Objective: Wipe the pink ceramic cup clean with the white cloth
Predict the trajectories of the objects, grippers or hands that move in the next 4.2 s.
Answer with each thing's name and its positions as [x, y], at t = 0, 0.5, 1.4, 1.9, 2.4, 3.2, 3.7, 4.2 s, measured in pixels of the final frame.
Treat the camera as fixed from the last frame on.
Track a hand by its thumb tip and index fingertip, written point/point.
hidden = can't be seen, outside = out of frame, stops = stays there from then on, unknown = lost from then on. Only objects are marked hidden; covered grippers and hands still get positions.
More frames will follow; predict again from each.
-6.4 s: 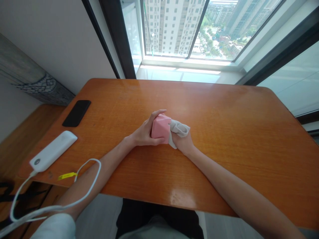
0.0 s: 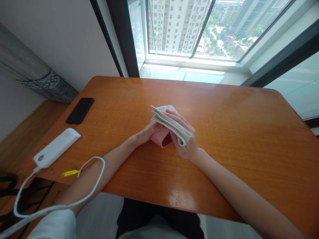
pink ceramic cup: [162, 136] [164, 133] [162, 135] [161, 136] [160, 137] [161, 136] [164, 134] [166, 130]
white cloth: [170, 123] [177, 117] [169, 119] [163, 128] [167, 123] [167, 121] [171, 118] [177, 113]
right hand: [173, 130]/[164, 117] [177, 124]/[169, 114] [170, 130]/[167, 115] [165, 145]/[157, 125] [172, 133]/[164, 118] [171, 132]/[163, 116] [174, 127]/[166, 113] [179, 120]/[169, 111]

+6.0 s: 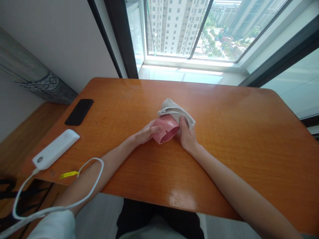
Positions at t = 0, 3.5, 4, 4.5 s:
white cloth: [176, 112] [171, 117] [175, 111] [175, 111]
left hand: [163, 127]/[170, 124] [159, 127]/[167, 118] [164, 128]/[171, 122] [163, 128]/[171, 121]
right hand: [180, 119]/[170, 112] [173, 125]/[165, 113] [178, 119]/[168, 110] [176, 119]/[168, 108]

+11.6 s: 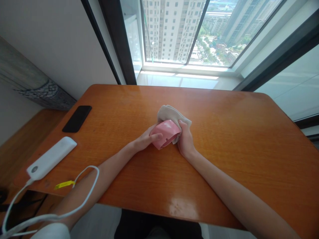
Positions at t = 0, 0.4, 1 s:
white cloth: [173, 117] [162, 130] [159, 133]
right hand: [180, 119]/[170, 122] [160, 144]/[153, 127] [157, 152]/[149, 134]

